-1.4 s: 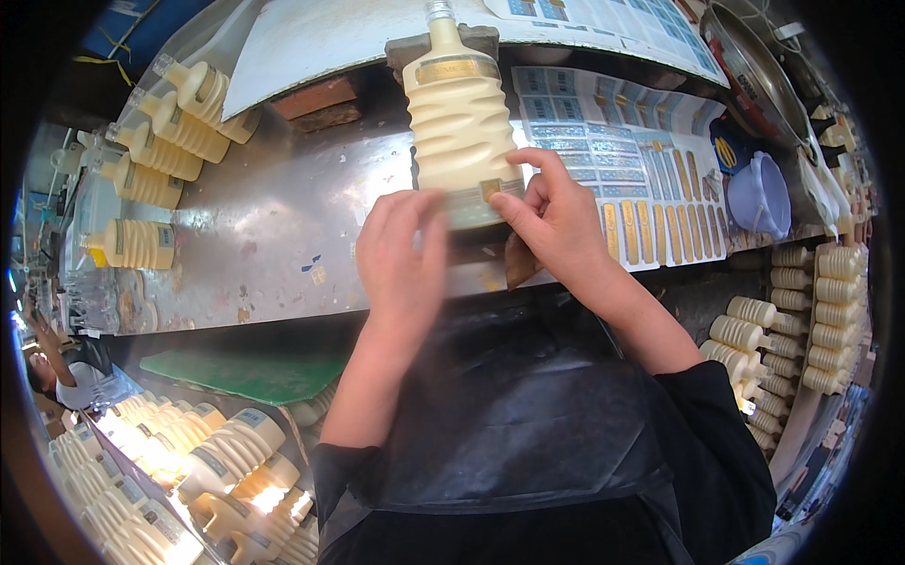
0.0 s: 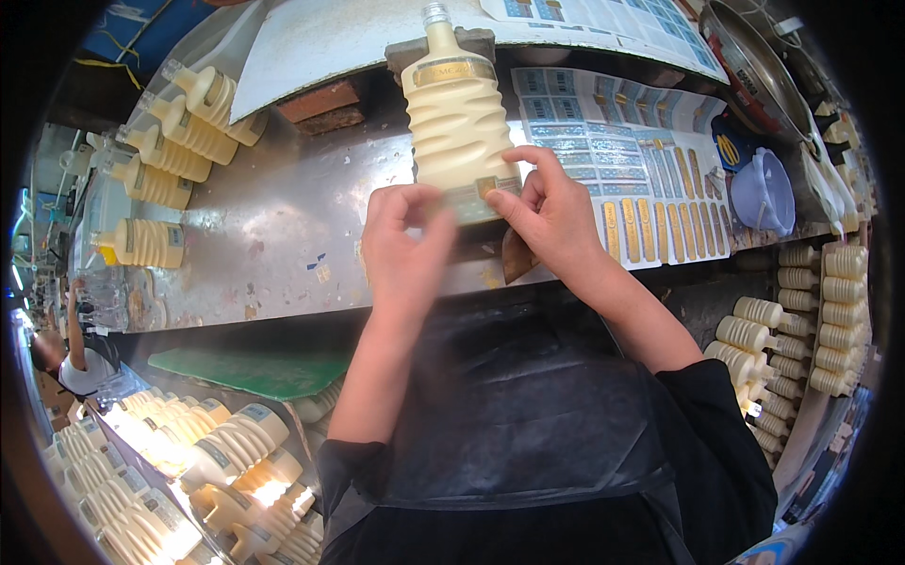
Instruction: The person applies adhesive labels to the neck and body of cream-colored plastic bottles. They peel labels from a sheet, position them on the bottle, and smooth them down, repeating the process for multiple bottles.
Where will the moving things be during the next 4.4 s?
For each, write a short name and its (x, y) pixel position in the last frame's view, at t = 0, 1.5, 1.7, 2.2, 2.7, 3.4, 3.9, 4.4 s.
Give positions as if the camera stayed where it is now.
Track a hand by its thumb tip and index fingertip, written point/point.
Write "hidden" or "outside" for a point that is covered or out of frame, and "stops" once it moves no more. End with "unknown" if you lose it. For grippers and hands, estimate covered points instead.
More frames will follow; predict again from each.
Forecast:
brown flat scraper: (518, 256) (517, 256) (518, 255) (520, 255) (522, 256) (480, 199) (466, 215) (450, 232)
left hand: (447, 214)/(430, 194) (427, 183)/(409, 161) (440, 188)/(414, 160) (432, 189)/(412, 161) (459, 194)/(422, 163) (445, 189)/(428, 165) (418, 193)/(431, 176) (405, 202)/(432, 177)
right hand: (492, 198)/(510, 162) (493, 198)/(510, 163) (495, 199)/(511, 164) (497, 198)/(513, 164) (499, 198)/(517, 163) (523, 214)/(505, 210) (467, 266)/(449, 251) (485, 250)/(455, 235)

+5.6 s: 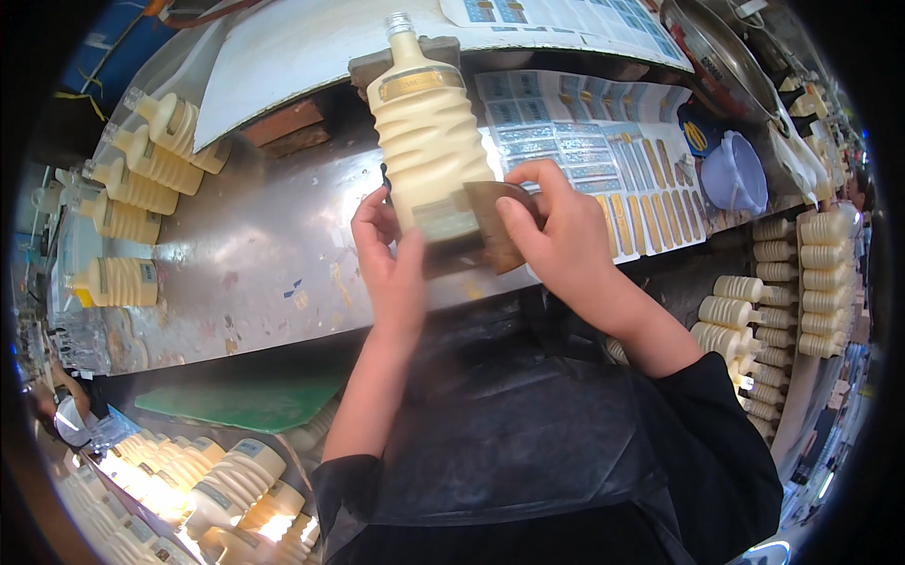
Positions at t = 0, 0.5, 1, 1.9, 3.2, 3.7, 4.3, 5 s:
cream ribbed bottle: (428, 144) (416, 146) (412, 149) (428, 140) (429, 152) (437, 161) (430, 130) (381, 184)
brown flat scraper: (496, 223) (506, 221) (507, 221) (478, 199) (520, 204) (479, 109) (508, 117) (546, 129)
left hand: (415, 228)/(385, 193) (413, 212)/(368, 183) (439, 231)/(380, 177) (454, 225)/(402, 169) (384, 171)/(367, 145) (384, 100)/(391, 94) (375, 50)/(411, 60) (307, 132)/(306, 115)
right hand: (507, 201)/(514, 181) (518, 203)/(521, 184) (517, 203)/(518, 187) (513, 219)/(499, 198) (531, 184)/(532, 165) (487, 90)/(486, 73) (407, 217)/(366, 192) (554, 118)/(553, 89)

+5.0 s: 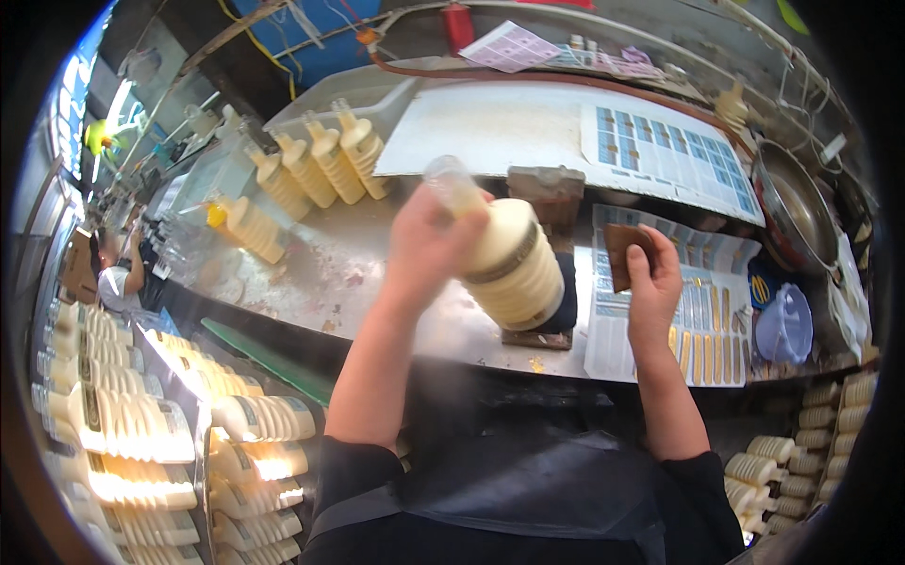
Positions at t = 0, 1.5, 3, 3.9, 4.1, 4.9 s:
cream ribbed bottle: (506, 257) (271, 239) (282, 225) stops
cream ribbed bottle: hidden hidden (714, 485) (548, 247) stops
brown flat scraper: (625, 256) hidden (722, 526) hidden hidden (667, 392)
left hand: (481, 206)/(480, 195) (242, 205)/(230, 215) (623, 292)/(637, 278) (547, 245)/(523, 227) (544, 264)/(504, 216) (518, 279)/(493, 237)
right hand: (632, 249)/(637, 227) (768, 395)/(752, 409) (750, 492)/(750, 501) (791, 319)/(791, 323) (787, 320)/(784, 329) (661, 357)/(662, 354)

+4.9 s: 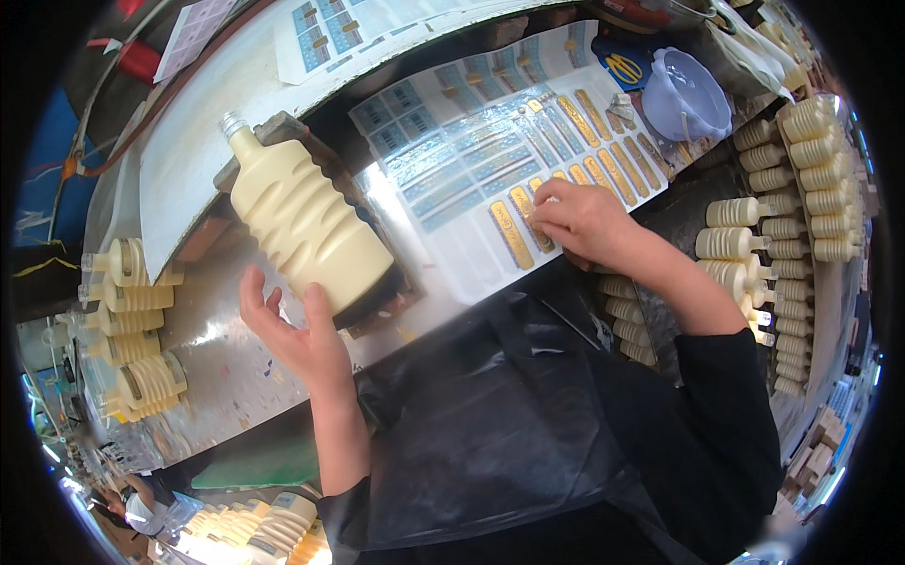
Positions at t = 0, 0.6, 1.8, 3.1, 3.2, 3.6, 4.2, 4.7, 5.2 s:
brown flat scraper: (577, 257) hidden (555, 300) (358, 216) (356, 216) (344, 220) (360, 214) stops
gold strip label: (511, 234) (511, 234) (507, 237) (283, 189) (283, 188) (273, 197) (282, 193) stops
left hand: (309, 286)/(254, 267) (371, 298)/(353, 277) (489, 274)/(478, 250) (255, 205)/(254, 220) (253, 206)/(252, 219) (236, 210)/(235, 204) (251, 189)/(251, 185) (254, 187)/(257, 182) (256, 188)/(259, 182)
right hand: (543, 223)/(542, 219) (509, 219)/(504, 213) (518, 252)/(511, 249) (299, 164)/(316, 167) (298, 163)/(315, 167) (291, 167)/(313, 167) (294, 164)/(302, 159) (284, 174)/(306, 155) (285, 165)/(304, 155)

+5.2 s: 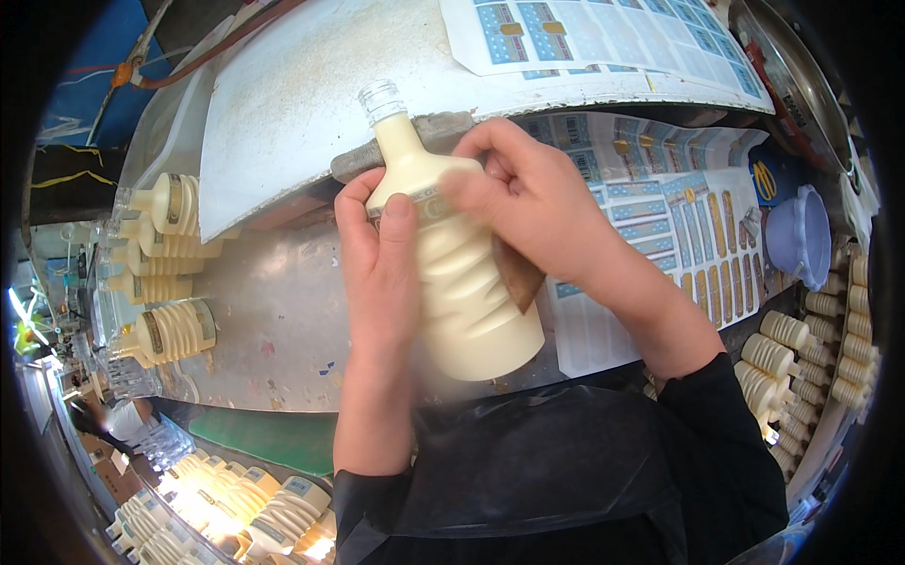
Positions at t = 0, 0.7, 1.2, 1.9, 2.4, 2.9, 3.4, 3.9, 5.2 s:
brown flat scraper: (519, 273) (518, 281) (522, 280) (529, 272) (531, 273) (486, 209) (440, 210) (515, 212) (533, 258)
left hand: (395, 192)/(387, 175) (389, 193)/(386, 174) (393, 194)/(387, 175) (392, 193)/(387, 173) (390, 192)/(387, 174) (399, 189)/(389, 174) (385, 194)/(388, 173) (409, 188)/(387, 175) (366, 203)/(388, 178)
right hand: (447, 181)/(464, 167) (452, 190)/(465, 171) (450, 188)/(467, 170) (459, 173)/(458, 165) (461, 178)/(461, 171) (492, 181)/(484, 144) (481, 199)/(454, 169) (492, 144)/(491, 145) (470, 184)/(470, 162)

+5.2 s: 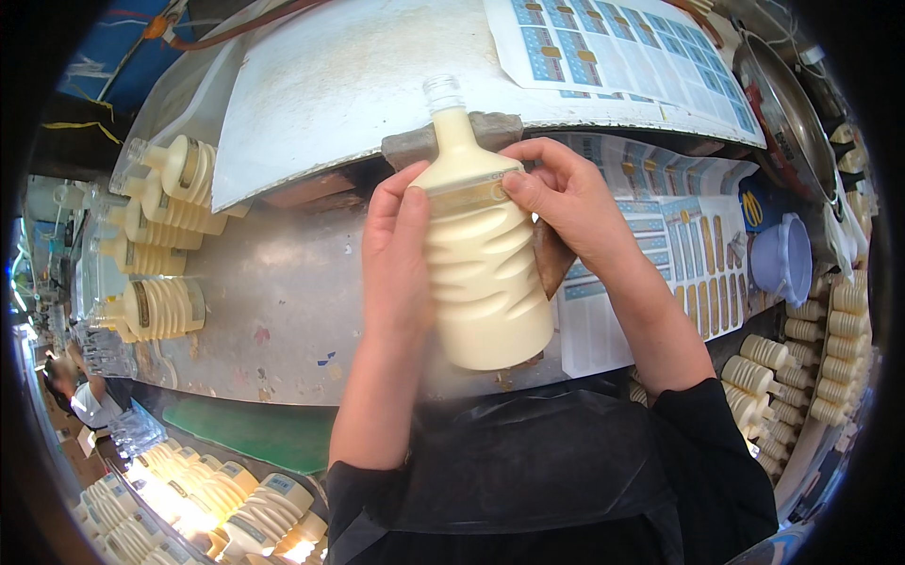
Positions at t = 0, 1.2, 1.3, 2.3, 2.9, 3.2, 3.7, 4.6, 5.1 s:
brown flat scraper: (553, 257) (555, 265) (556, 263) (554, 266) (556, 265) (559, 264) (587, 272) (554, 259) (541, 259)
gold strip label: (467, 196) (481, 196) (482, 194) (483, 195) (484, 196) (489, 195) (495, 193) (463, 194) (468, 189)
left hand: (406, 187)/(426, 167) (452, 207)/(439, 169) (466, 212)/(437, 169) (428, 197)/(424, 173) (409, 196)/(426, 180) (410, 205)/(435, 184) (511, 263)/(435, 193) (461, 243)/(407, 186) (486, 191)/(439, 148)
right hand: (504, 182)/(501, 164) (511, 187)/(519, 162) (511, 188)/(519, 162) (508, 191)/(518, 160) (508, 188)/(519, 160) (513, 187)/(522, 159) (554, 196)/(525, 186) (514, 166)/(493, 154) (501, 171)/(483, 157)

